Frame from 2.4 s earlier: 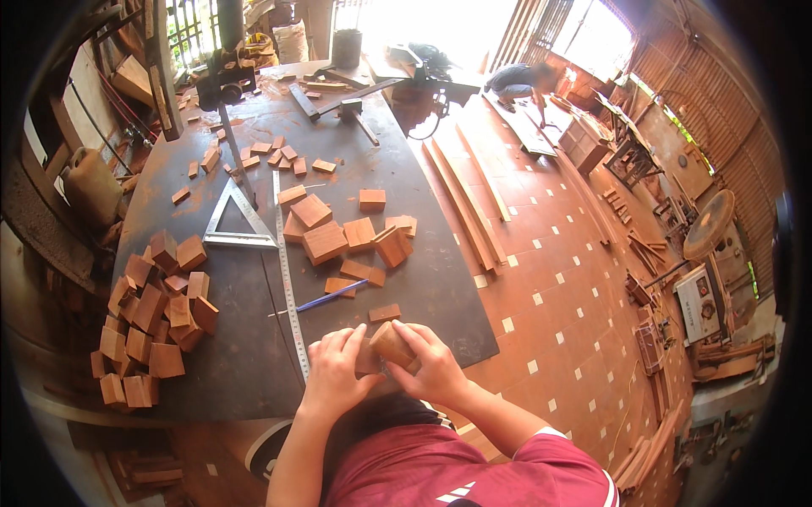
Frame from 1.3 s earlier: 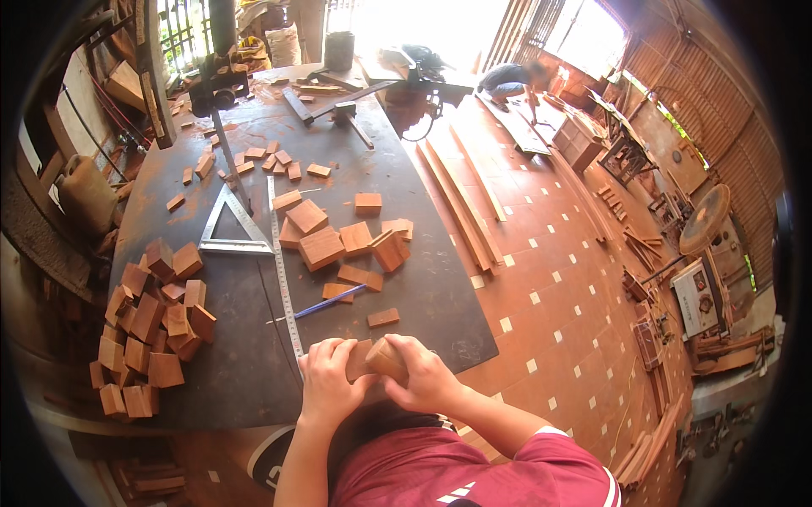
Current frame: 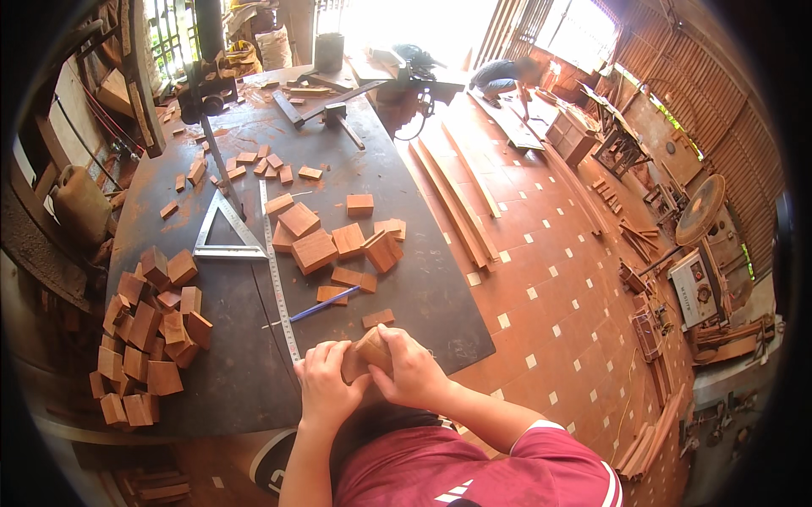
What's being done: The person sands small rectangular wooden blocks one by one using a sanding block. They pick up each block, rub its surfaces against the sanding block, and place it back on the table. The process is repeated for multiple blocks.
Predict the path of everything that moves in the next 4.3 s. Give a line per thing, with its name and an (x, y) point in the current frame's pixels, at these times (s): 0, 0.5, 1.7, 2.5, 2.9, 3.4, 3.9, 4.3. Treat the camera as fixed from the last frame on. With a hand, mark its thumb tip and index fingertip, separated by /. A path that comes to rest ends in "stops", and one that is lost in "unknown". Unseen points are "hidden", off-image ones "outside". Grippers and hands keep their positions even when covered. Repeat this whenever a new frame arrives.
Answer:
sanding block wrapped in tan sandpaper: (374, 349) (374, 349) (388, 364) (393, 356) (390, 354) (377, 340) stops

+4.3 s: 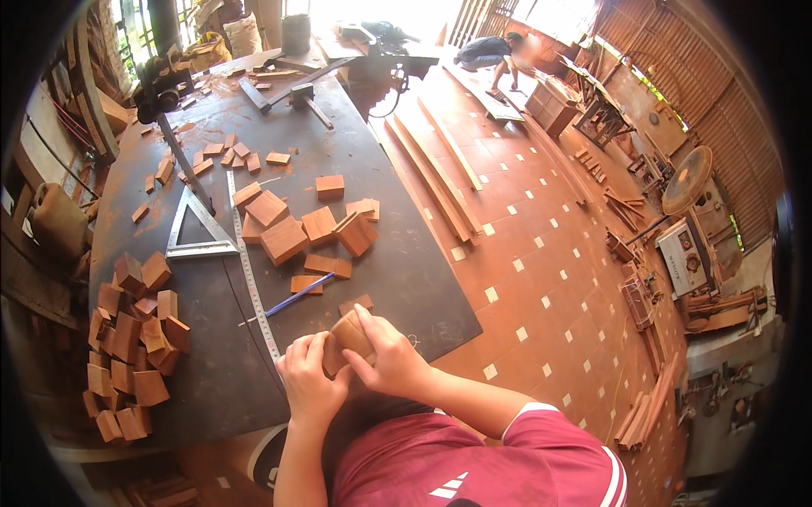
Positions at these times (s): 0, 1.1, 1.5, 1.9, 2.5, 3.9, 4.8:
sanding block wrapped in tan sandpaper: (353, 335) (356, 341) (350, 330) (359, 341) (345, 330) (365, 354) (357, 355)
right hand: (349, 355)/(360, 306) (352, 363)/(364, 313) (346, 350)/(359, 301) (353, 360)/(365, 311) (341, 351)/(352, 302) (371, 377)/(358, 332) (361, 377)/(355, 333)

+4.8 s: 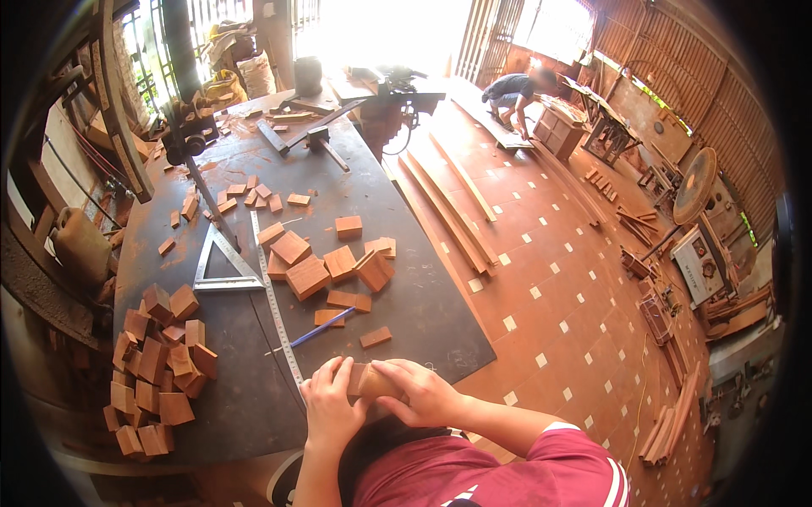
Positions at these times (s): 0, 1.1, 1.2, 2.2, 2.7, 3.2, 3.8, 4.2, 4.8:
sanding block wrapped in tan sandpaper: (377, 382) (375, 387) (375, 387) (376, 384) (376, 384) (377, 380) (378, 375) (378, 364) (385, 368)

